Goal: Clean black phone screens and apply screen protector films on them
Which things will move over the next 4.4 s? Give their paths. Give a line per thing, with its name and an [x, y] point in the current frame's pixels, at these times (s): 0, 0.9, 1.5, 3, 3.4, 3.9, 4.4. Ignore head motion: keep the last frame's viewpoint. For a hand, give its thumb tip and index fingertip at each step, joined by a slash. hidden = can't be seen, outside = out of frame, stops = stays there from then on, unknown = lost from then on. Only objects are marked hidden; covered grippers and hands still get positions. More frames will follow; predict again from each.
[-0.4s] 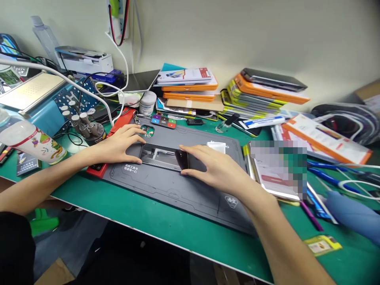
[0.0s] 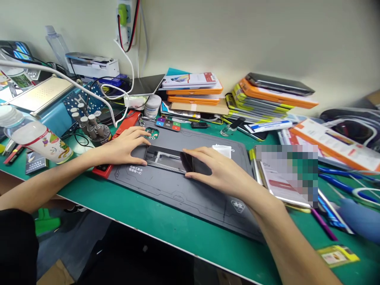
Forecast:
white cleaning wipe: [222, 150] [222, 150] [222, 150] [222, 150] [215, 152] [215, 148] [196, 167]
left hand: [146, 166]/[151, 148] [141, 133]/[149, 137] [114, 104]/[142, 114] [125, 111]/[146, 109] stops
right hand: [185, 172]/[180, 152] [184, 172]/[179, 152] [200, 154]/[187, 146] [191, 155]/[183, 148] [210, 152]/[207, 145] [217, 150]/[215, 153] [198, 170]/[190, 171]

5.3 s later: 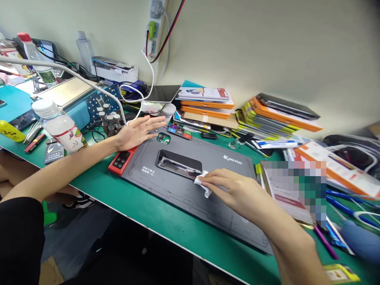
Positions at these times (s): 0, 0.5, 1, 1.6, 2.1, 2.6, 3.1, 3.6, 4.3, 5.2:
white cleaning wipe: [202, 181] [198, 176] [186, 172] [197, 178] [195, 174] [200, 176] [194, 174] [199, 177] [189, 168] [200, 168]
left hand: [150, 115]/[169, 117] [151, 116]/[169, 118] [150, 119]/[168, 119] [150, 120]/[167, 119] [150, 122]/[167, 119] [152, 124]/[169, 119] [152, 126]/[169, 120] [150, 125]/[166, 119] [152, 126]/[169, 119] [153, 128]/[169, 120]
right hand: [204, 182]/[197, 183] [195, 185]/[191, 182] [181, 183]/[178, 176] [198, 179]/[195, 187] [192, 178]/[188, 180] [202, 175]/[201, 183] [191, 176]/[188, 180] [198, 169]/[200, 181] [187, 173]/[183, 175] [202, 167]/[201, 177]

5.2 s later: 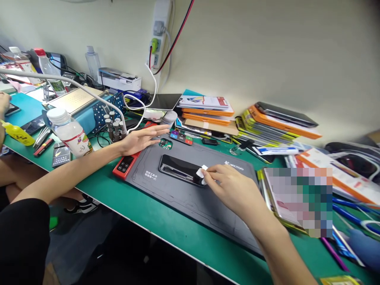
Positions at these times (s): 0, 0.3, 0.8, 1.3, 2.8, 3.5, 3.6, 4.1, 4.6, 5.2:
white cleaning wipe: [202, 173] [204, 170] [191, 172] [171, 164] [176, 161] [204, 167] [209, 170] [219, 169] [221, 170] [223, 171]
left hand: [156, 134]/[172, 126] [156, 133]/[171, 126] [157, 135]/[172, 127] [156, 136]/[171, 127] [156, 133]/[171, 126] [157, 126]/[167, 131] [159, 127]/[159, 135] [175, 158]/[177, 147] [173, 171]/[183, 162] [169, 174]/[174, 164]
right hand: [204, 172]/[204, 182] [202, 172]/[200, 177] [190, 174]/[188, 172] [172, 166]/[173, 167] [175, 162]/[174, 164] [206, 171]/[200, 172] [208, 170]/[205, 173] [220, 163]/[212, 161] [194, 178]/[188, 162] [204, 181]/[196, 175]

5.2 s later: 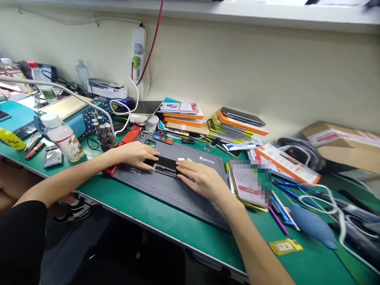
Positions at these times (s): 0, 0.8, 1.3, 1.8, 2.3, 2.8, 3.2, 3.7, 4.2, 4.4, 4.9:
clear screen protector: [166, 165] [167, 164] [166, 163] [166, 163] [167, 162] [167, 158] [159, 143] [154, 141] [150, 145] stops
white cleaning wipe: [184, 160] [184, 160] [184, 160] [184, 160] [184, 160] [184, 160] [191, 164] [196, 163] [191, 164] [192, 162] [194, 161]
yellow squeeze bottle: [11, 140] [11, 140] [11, 140] [11, 140] [11, 140] [11, 140] [11, 140] [11, 140] [11, 140] [11, 140] outside
left hand: [153, 170]/[158, 161] [147, 165]/[157, 160] [145, 163]/[156, 159] [149, 166]/[157, 160] [150, 166]/[155, 159] [152, 159]/[156, 154] [150, 136]/[151, 138] [145, 141]/[148, 133] [91, 164]/[95, 158] [17, 138]/outside [14, 139]/outside
right hand: [181, 173]/[176, 169] [183, 176]/[177, 171] [183, 176]/[176, 170] [184, 177]/[177, 171] [184, 176]/[177, 171] [189, 167]/[182, 164] [193, 159]/[188, 153] [199, 160]/[195, 162] [195, 164]/[193, 164] [194, 162]/[192, 163] [196, 160]/[193, 159]

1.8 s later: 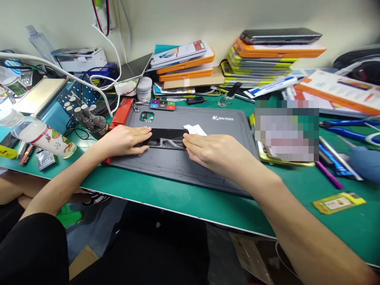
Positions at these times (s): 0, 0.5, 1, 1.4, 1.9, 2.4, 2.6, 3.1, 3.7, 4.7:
clear screen protector: [166, 138] [167, 136] [165, 132] [152, 117] [147, 115] [145, 121] stops
white cleaning wipe: [195, 130] [195, 130] [195, 130] [195, 133] [203, 129] [196, 132] [197, 129] [199, 127] [200, 126] [201, 124]
yellow squeeze bottle: [7, 153] [7, 153] [7, 153] [7, 153] [7, 153] [7, 153] [7, 153] outside [121, 139] [135, 133]
left hand: [146, 146]/[155, 137] [148, 147]/[152, 136] [147, 138]/[151, 131] [136, 110]/[141, 112] [135, 119]/[138, 107] [78, 161]/[83, 153] outside outside [116, 147]/[120, 132] [128, 139]/[133, 127]
right hand: [190, 149]/[181, 144] [189, 148]/[181, 144] [194, 136]/[184, 135] [198, 125]/[191, 119] [206, 124]/[202, 128] [202, 130]/[199, 131] [201, 128]/[199, 129] [202, 125]/[199, 125] [204, 124]/[199, 124] [204, 122]/[199, 123]

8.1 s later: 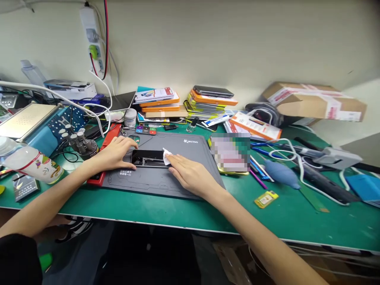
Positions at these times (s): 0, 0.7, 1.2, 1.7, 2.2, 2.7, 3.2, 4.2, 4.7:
white cleaning wipe: [167, 157] [159, 158] [155, 163] [151, 160] [144, 155] [135, 153] [134, 154] [163, 164] [167, 161]
left hand: [137, 169]/[137, 151] [137, 170]/[136, 152] [137, 171]/[138, 149] [135, 151]/[135, 145] [120, 136]/[123, 140] [122, 137]/[124, 139] [122, 137]/[123, 139] [127, 144]/[128, 145] [130, 155]/[131, 136]
right hand: [171, 168]/[162, 156] [159, 173]/[156, 159] [154, 175]/[151, 160] [148, 176]/[145, 161] [138, 171]/[140, 154] [129, 167]/[133, 153] [127, 170]/[131, 154] [162, 175]/[160, 160] [171, 168]/[164, 163]

